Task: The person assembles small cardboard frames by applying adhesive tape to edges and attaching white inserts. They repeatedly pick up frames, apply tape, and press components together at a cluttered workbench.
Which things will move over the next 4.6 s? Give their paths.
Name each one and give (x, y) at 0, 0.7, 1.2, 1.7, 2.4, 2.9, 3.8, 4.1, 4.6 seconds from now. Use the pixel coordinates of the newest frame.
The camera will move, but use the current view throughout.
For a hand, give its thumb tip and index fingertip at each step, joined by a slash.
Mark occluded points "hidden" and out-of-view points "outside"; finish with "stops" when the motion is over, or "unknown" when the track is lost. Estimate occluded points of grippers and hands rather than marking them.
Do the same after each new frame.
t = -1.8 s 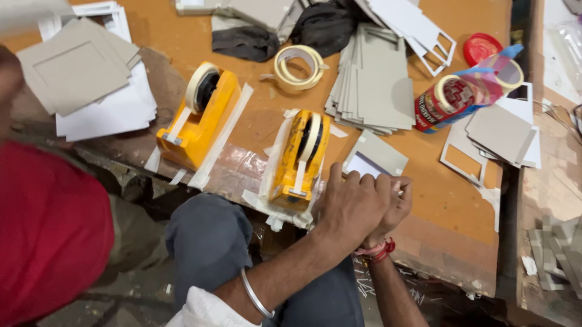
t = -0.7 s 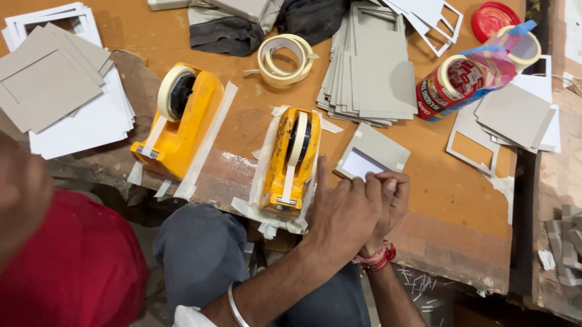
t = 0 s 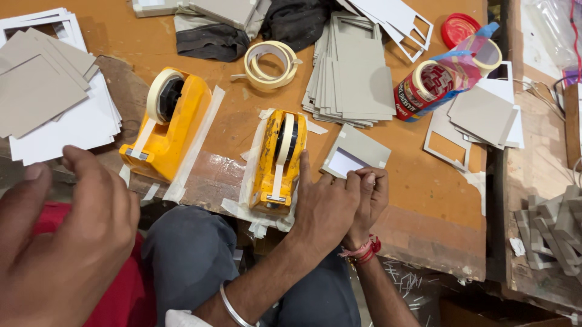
assembled gray cardboard window box: (356, 156) (356, 156) (356, 156) (356, 156) (356, 156) (356, 156) (356, 169) (358, 184) (359, 172)
small orange tool: hidden hidden (352, 192) (366, 278) hidden hidden hidden hidden hidden
left hand: (363, 184)/(347, 182) (352, 182)/(348, 183) (348, 194)/(353, 184) (352, 253)/(357, 236) (349, 245)/(353, 231) (354, 239)/(357, 231) (356, 231)/(359, 226) (350, 227)/(352, 220) (339, 219)/(339, 210)
right hand: (370, 173)/(358, 177) (359, 175)/(356, 172) (355, 194)/(354, 179) (364, 272)/(359, 272) (335, 269)/(339, 259) (337, 278)/(330, 280) (365, 205)/(367, 194) (380, 215)/(383, 204) (368, 208)/(371, 199)

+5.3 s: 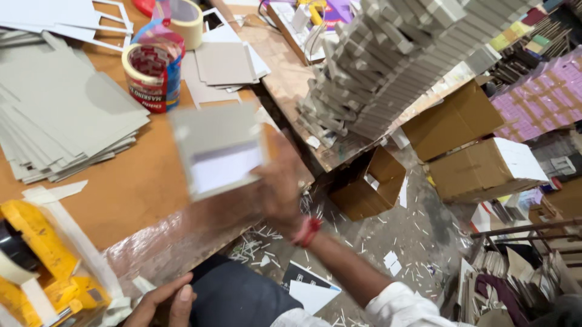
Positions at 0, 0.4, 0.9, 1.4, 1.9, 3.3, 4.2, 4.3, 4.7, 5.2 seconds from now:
gray and white foldable cardboard blank with window: (73, 100) (73, 100) (73, 100) (73, 100) (39, 135) (189, 157) (164, 226) (149, 226) (188, 180) (168, 189)
left hand: (182, 293)/(181, 284) (173, 291)/(177, 279) (175, 296)/(173, 289) (159, 296)/(154, 291) (186, 285)/(178, 277) (166, 259)/(103, 258) (155, 269)/(138, 253) (156, 267)/(130, 259) (192, 278)/(152, 253) (183, 272)/(174, 265)
right hand: (257, 175)/(253, 167) (457, 8)/outside (330, 82)/(326, 77) (99, 181)/(52, 150) (89, 179)/(75, 170) (238, 174)/(238, 175) (203, 257)/(201, 233) (195, 262)/(196, 236) (208, 222)/(205, 202) (202, 233)/(205, 190)

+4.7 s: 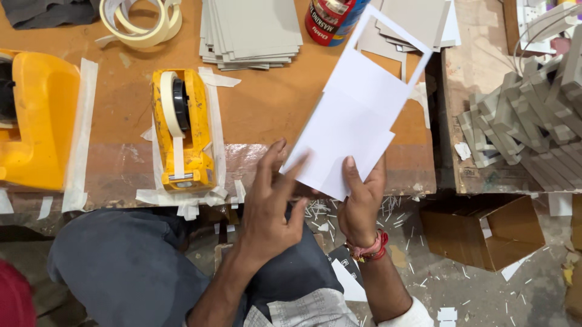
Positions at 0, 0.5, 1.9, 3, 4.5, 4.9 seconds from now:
gray and white foldable cardboard blank with window: (356, 111) (345, 109) (309, 119) (309, 123) (339, 118) (335, 119)
left hand: (308, 195)/(299, 154) (303, 185)/(303, 174) (297, 178)/(298, 172) (180, 197)/(176, 201) (316, 181)/(281, 158) (317, 179)/(281, 156)
right hand: (348, 160)/(352, 140) (338, 166)/(360, 129) (297, 180)/(303, 149) (300, 181)/(308, 157) (312, 176)/(314, 152) (311, 176)/(312, 154)

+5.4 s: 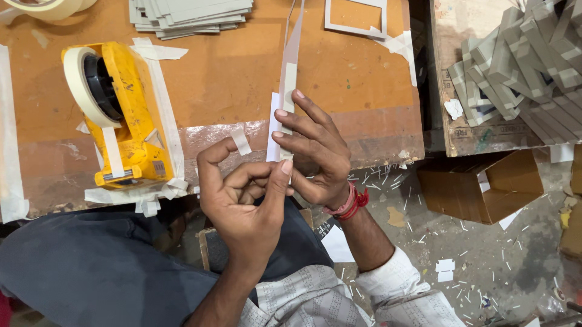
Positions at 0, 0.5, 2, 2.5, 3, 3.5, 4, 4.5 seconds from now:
gray and white foldable cardboard blank with window: (286, 95) (283, 95) (279, 107) (300, 113) (318, 107) (278, 108) stops
short piece of masking tape: (241, 141) (242, 144) (198, 123) (231, 119) (240, 122) (259, 143) (183, 154) (161, 154)
left hand: (284, 164)/(242, 143) (282, 162)/(239, 145) (252, 154)/(201, 127) (262, 148)/(237, 125) (283, 161)/(244, 128) (280, 194)/(256, 151) (262, 189)/(193, 155) (253, 184)/(159, 148)
right hand: (280, 159)/(278, 135) (282, 160)/(276, 135) (298, 144)/(338, 93) (335, 137)/(366, 100) unknown

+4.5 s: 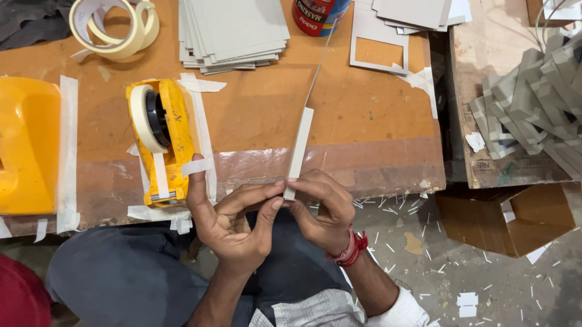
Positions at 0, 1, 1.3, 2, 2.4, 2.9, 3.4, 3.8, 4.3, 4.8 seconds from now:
short piece of masking tape: (196, 166) (226, 176) (232, 173) (289, 221) (290, 200) (291, 199) (288, 194) hidden hidden hidden
left hand: (277, 197)/(196, 161) (284, 199)/(221, 165) (284, 197)/(225, 163) (281, 217)/(277, 209) (286, 206)/(287, 212) (287, 205)/(287, 212) (285, 200)/(286, 214) (289, 196)/(272, 218) (287, 202)/(280, 189) (252, 184)/(242, 172)
right hand: (284, 197)/(292, 180) (283, 198)/(292, 193) (284, 199)/(295, 193) (287, 199)/(300, 187) (290, 199)/(301, 189) (289, 200)/(301, 188) (287, 199)/(298, 186) (301, 209)/(294, 190) (292, 192)/(298, 171) (353, 154)/(386, 124)

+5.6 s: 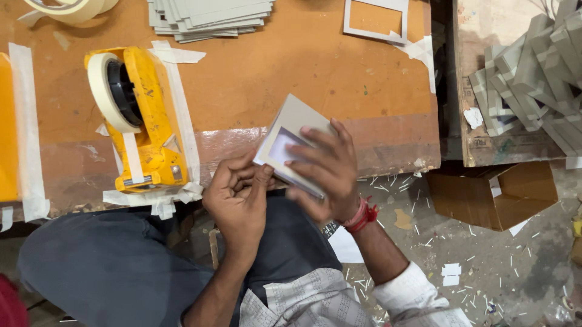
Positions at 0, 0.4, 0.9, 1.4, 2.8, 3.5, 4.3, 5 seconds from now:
gray and white foldable cardboard blank with window: (296, 145) (297, 132) (294, 130) (294, 132) (303, 146) (304, 143) (288, 151) (278, 148)
left hand: (265, 166)/(255, 153) (252, 171)/(251, 151) (250, 177)/(258, 157) (252, 174)/(258, 151) (273, 197)/(271, 179) (277, 205)/(277, 191) (242, 190)/(224, 173) (240, 191)/(219, 170)
right hand: (290, 186)/(293, 163) (290, 180)/(286, 159) (292, 175)/(286, 161) (290, 176)/(285, 160) (288, 177)/(292, 169) (287, 180)/(291, 170) (277, 191)/(267, 181) (262, 190)/(258, 182)

